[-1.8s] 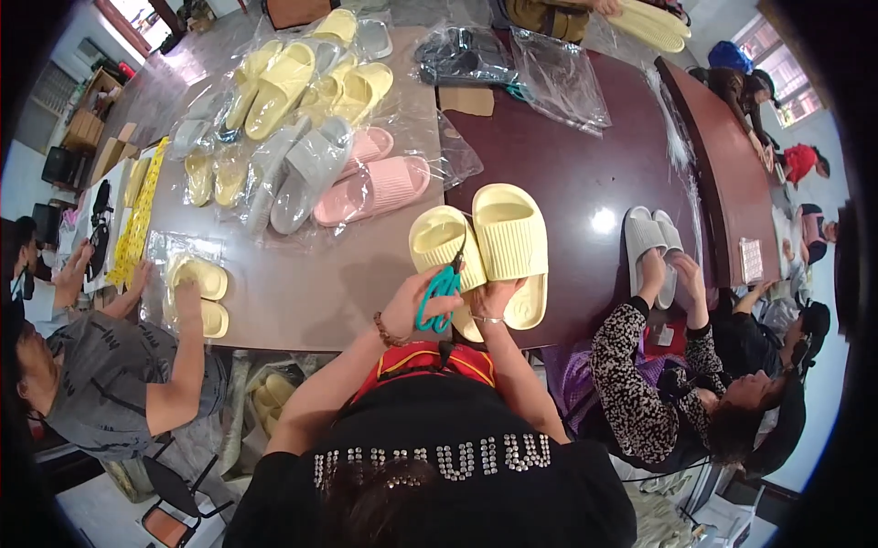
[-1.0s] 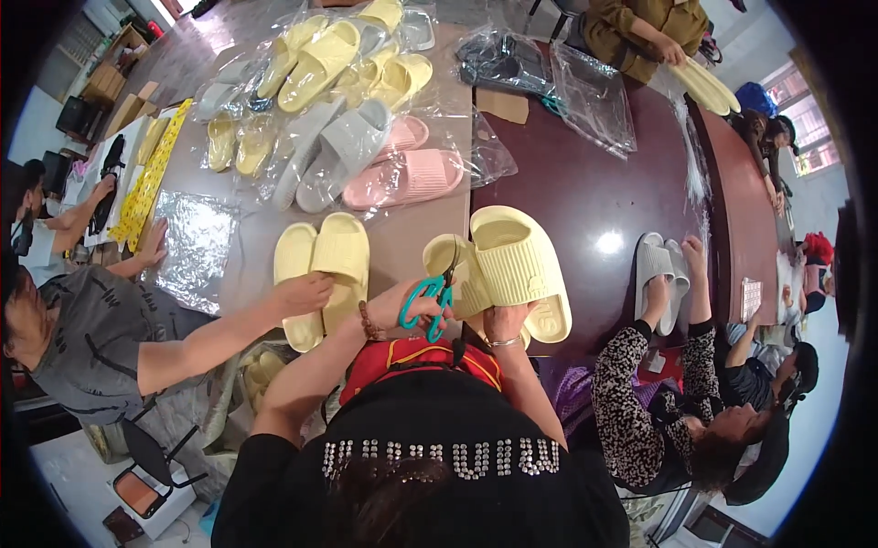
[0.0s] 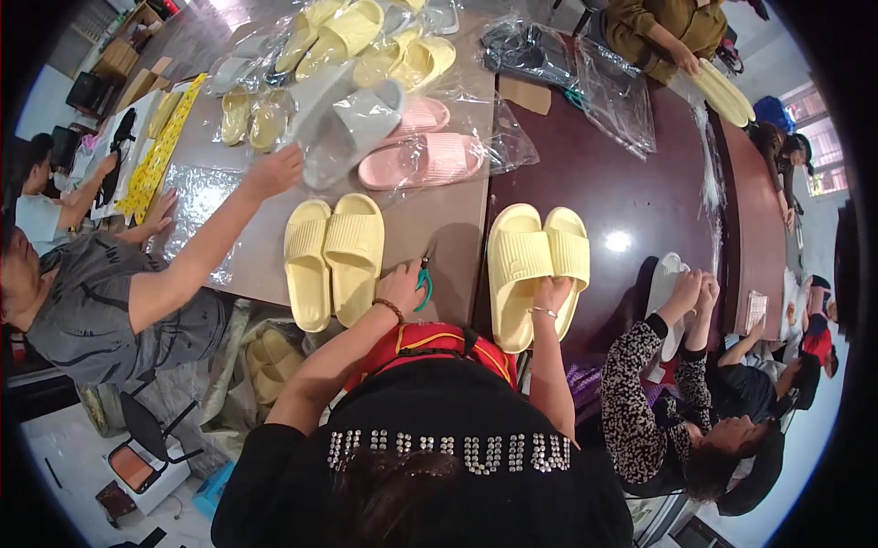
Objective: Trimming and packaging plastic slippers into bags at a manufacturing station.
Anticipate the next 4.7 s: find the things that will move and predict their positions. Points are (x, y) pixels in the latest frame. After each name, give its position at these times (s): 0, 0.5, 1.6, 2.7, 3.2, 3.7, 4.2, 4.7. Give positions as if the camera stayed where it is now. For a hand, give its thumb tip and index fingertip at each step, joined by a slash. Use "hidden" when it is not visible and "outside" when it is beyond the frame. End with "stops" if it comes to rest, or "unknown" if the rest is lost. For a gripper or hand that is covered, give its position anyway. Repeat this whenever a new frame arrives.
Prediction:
pair of yellow slippers: (538, 271) (518, 265) (604, 268) (607, 256) (663, 274) stops
pair of yellow slippers: (333, 260) (333, 260) (333, 260) (335, 261) (330, 254) (440, 214) (511, 256) (513, 252)
left hand: (420, 284)/(414, 258) (449, 232)/(446, 222) (423, 309)/(425, 302) (340, 280)/(327, 275) (323, 253)/(312, 257) (420, 231)/(408, 236) (460, 274)/(463, 262) (406, 294)/(404, 266)
right hand: (542, 275)/(548, 261) (526, 279)/(532, 257) (612, 270)/(610, 271) (596, 259)/(618, 259) (519, 266)/(521, 257) (437, 263)/(445, 239) (496, 263)/(513, 264) (513, 256)/(527, 245)

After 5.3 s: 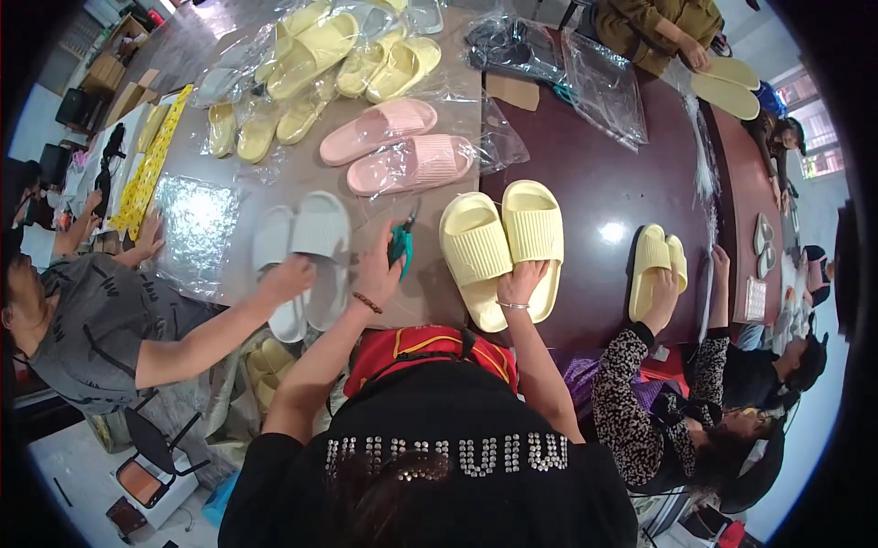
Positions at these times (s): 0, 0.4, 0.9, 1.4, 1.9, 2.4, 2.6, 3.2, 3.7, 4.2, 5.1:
teal-handled scissors: (402, 240) (389, 225) (434, 263) (430, 263) (428, 262) (429, 250) (427, 253) (421, 254) (407, 249) (415, 249) (415, 249)
pair of yellow slippers: (502, 252) (488, 262) (486, 254) (485, 257) stops
left hand: (403, 255)/(390, 220) (399, 234)/(392, 207) (443, 267)/(447, 258) (436, 262)/(446, 260) (434, 257)/(443, 252) (439, 250)/(444, 245) (437, 258)/(440, 249) (431, 257)/(437, 248) (407, 260)/(401, 237) (406, 265)/(404, 243) (437, 285)/(447, 280)
right hand: (506, 260)/(517, 241) (494, 264)/(504, 251) (490, 269)/(498, 252) (488, 281)/(495, 259) (492, 285)/(495, 266) (496, 286)/(497, 272) (496, 285)/(499, 271) (494, 287)/(494, 268) (500, 274)/(509, 258) (500, 324)/(484, 313) (455, 299)/(445, 286)

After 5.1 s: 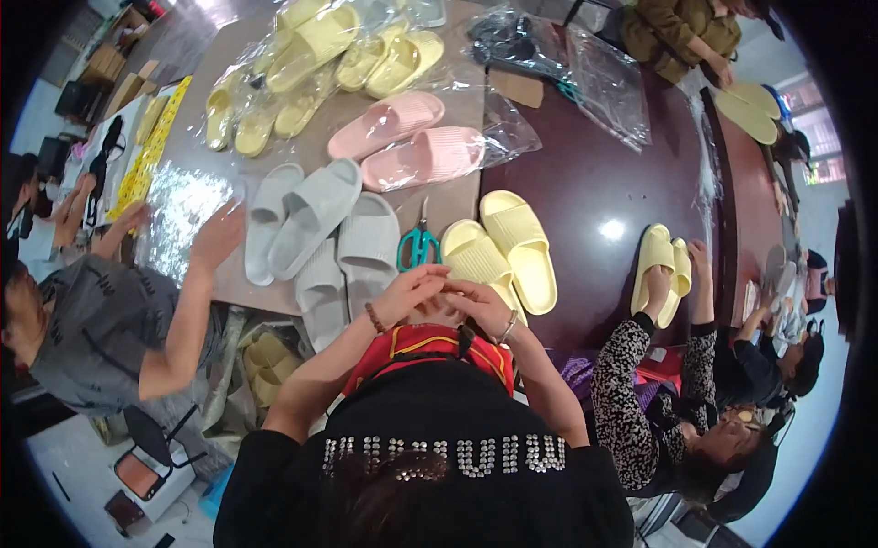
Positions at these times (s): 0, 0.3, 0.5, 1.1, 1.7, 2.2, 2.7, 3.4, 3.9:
teal-handled scissors: (420, 240) (420, 240) (419, 242) (476, 247) (527, 105) (537, 101) stops
teal-handled scissors: (568, 90) (568, 90) (568, 90) (568, 90) (562, 92) (600, 126) (550, 119) (478, 188) (391, 241)
pair of yellow slippers: (501, 258) (504, 265) (505, 262) (596, 259) (601, 252) stops
left hand: (437, 283)/(447, 278) (414, 300)/(415, 294) (421, 274)/(420, 260) (464, 259)/(468, 237) (537, 114)/(518, 103) (551, 125)/(544, 118) (524, 155)/(517, 128) (472, 213)/(464, 189) (402, 260)/(393, 231)
right hand: (455, 298)/(445, 285) (517, 281)/(522, 263) (510, 273)/(514, 256) (615, 262)/(620, 255) (557, 109)/(560, 97) (595, 147)/(595, 145) (564, 160)/(552, 156) (494, 213)/(484, 209) (460, 271)/(457, 259)

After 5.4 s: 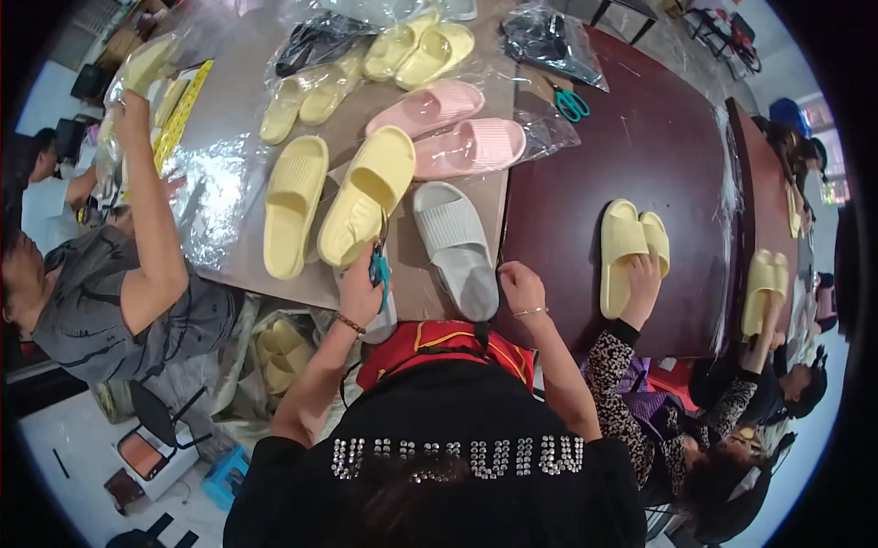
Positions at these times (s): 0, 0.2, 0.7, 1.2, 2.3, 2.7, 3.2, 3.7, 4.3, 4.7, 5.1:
teal-handled scissors: (380, 260) (371, 265) (327, 217) (428, 285) (420, 260) (429, 233) (414, 241) (417, 245) (421, 259) (378, 263) (340, 270)
light gray slipper: (457, 249) (456, 251) (506, 226) (548, 277) (618, 287) (630, 277) (545, 258) (539, 262) stops
light gray slipper: (380, 312) (380, 312) (380, 312) (456, 254) (456, 255) (456, 255) (449, 258) stops
left hand: (381, 278)/(369, 241) (373, 281)/(362, 243) (349, 219)/(336, 192) (440, 285)/(435, 273) (428, 263)/(421, 244) (429, 243)/(423, 220) (411, 243)/(406, 222) (418, 248)/(410, 231) (424, 264)/(420, 242) (394, 255)/(383, 233) (342, 271)/(337, 251)
right hand: (502, 273)/(503, 265) (469, 259)/(471, 255) (493, 234)/(490, 240) (560, 265)/(551, 270) (620, 284)/(616, 284) (645, 288)/(636, 280) (552, 252)/(543, 253) (560, 247)/(565, 242) (612, 135)/(611, 135) (424, 267)/(422, 268) (502, 273)/(511, 272)

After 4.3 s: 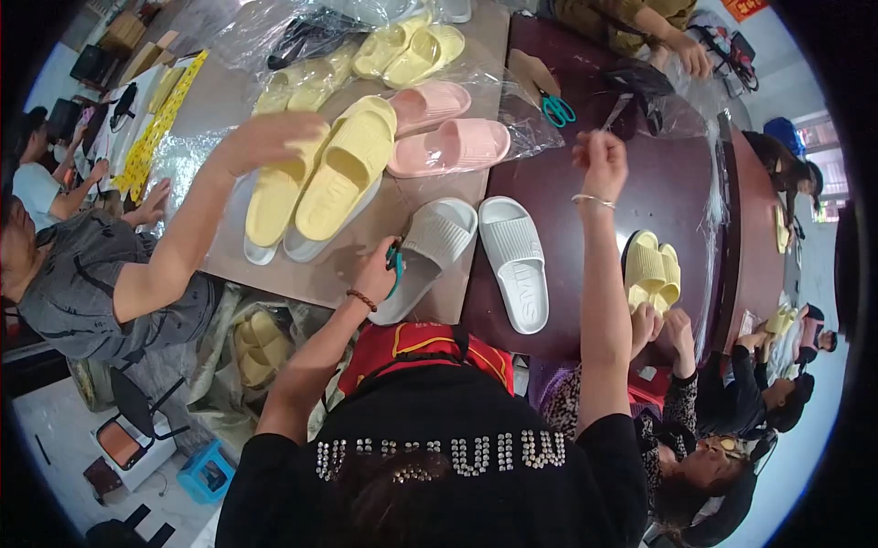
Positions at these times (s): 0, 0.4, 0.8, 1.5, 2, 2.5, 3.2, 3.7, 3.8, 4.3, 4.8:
teal-handled scissors: (395, 258) (348, 258) (314, 266) (358, 270) (375, 273) (424, 276) (318, 199) (276, 195) (277, 198) (389, 228) (392, 228)
light gray slipper: (514, 262) (514, 262) (514, 262) (479, 249) (596, 255) (604, 282) stops
light gray slipper: (425, 258) (425, 258) (425, 258) (424, 244) (553, 254) (569, 267) stops
yellow slipper: hidden (374, 194) (374, 194) (374, 194) (374, 194) (374, 194) (374, 194) (391, 174) (411, 176) (501, 254) (500, 261)
yellow slipper: hidden (288, 181) (288, 181) (288, 181) (288, 181) (288, 181) (276, 180) (300, 184) (313, 192) (417, 207) (434, 222)
left hand: (397, 262)/(394, 241) (365, 251)/(355, 229) (316, 267)/(311, 247) (352, 272)/(355, 250) (369, 278)/(379, 258) (416, 279)/(424, 259) (327, 202)/(309, 181) (287, 196)/(266, 185) (290, 196)/(269, 186) (392, 234)/(382, 217) (387, 234)/(386, 214)
right hand: (592, 138)/(590, 137) (395, 264)/(393, 266) (476, 274)/(485, 274) (444, 248)/(461, 246) (585, 260)/(584, 264) (591, 272)/(610, 276) (432, 245)/(438, 222) (398, 170)/(394, 178) (416, 179)/(412, 183) (507, 242)/(497, 257) (488, 244)/(494, 253)

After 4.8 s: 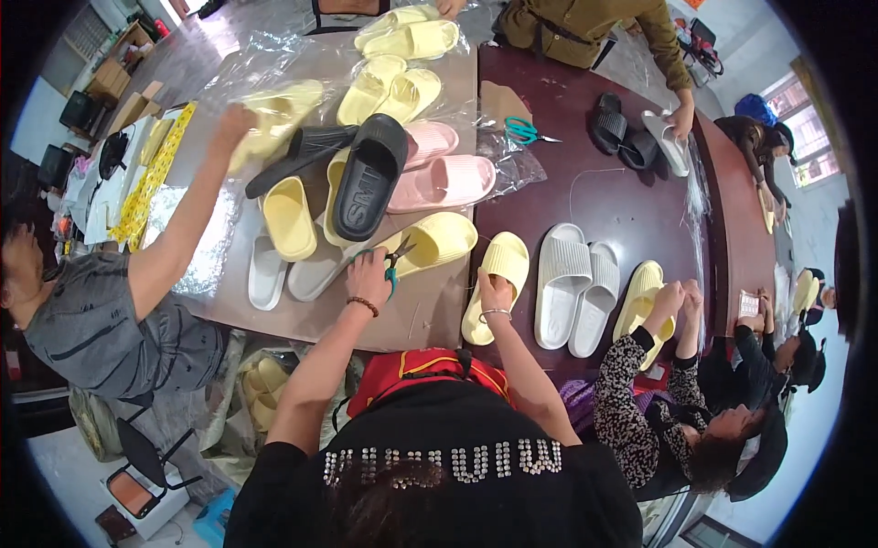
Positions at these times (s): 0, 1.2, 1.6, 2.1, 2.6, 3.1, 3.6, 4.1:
teal-handled scissors: (391, 264) (426, 318) (411, 287) (364, 285) (393, 273) (418, 262) (456, 251) (486, 248)
yellow slipper: (495, 285) (498, 285) (498, 285) (498, 285) (497, 286) (489, 293) (486, 291) (513, 284)
yellow slipper: (427, 244) (427, 244) (427, 244) (427, 244) (434, 257) (448, 263) (444, 266) (481, 272)
left hand: (387, 270)/(384, 252) (429, 325)/(434, 312) (418, 294)/(416, 273) (379, 288)/(370, 264) (388, 279)/(392, 258) (411, 269)/(414, 253) (450, 252)/(462, 235) (480, 256)/(483, 234)
right hand: (482, 271)/(489, 279) (465, 305)/(467, 301) (445, 324)/(446, 320) (377, 354)/(379, 349) (510, 281)/(518, 259) (494, 293)/(510, 261) (492, 298)/(509, 263) (522, 277)/(538, 261)

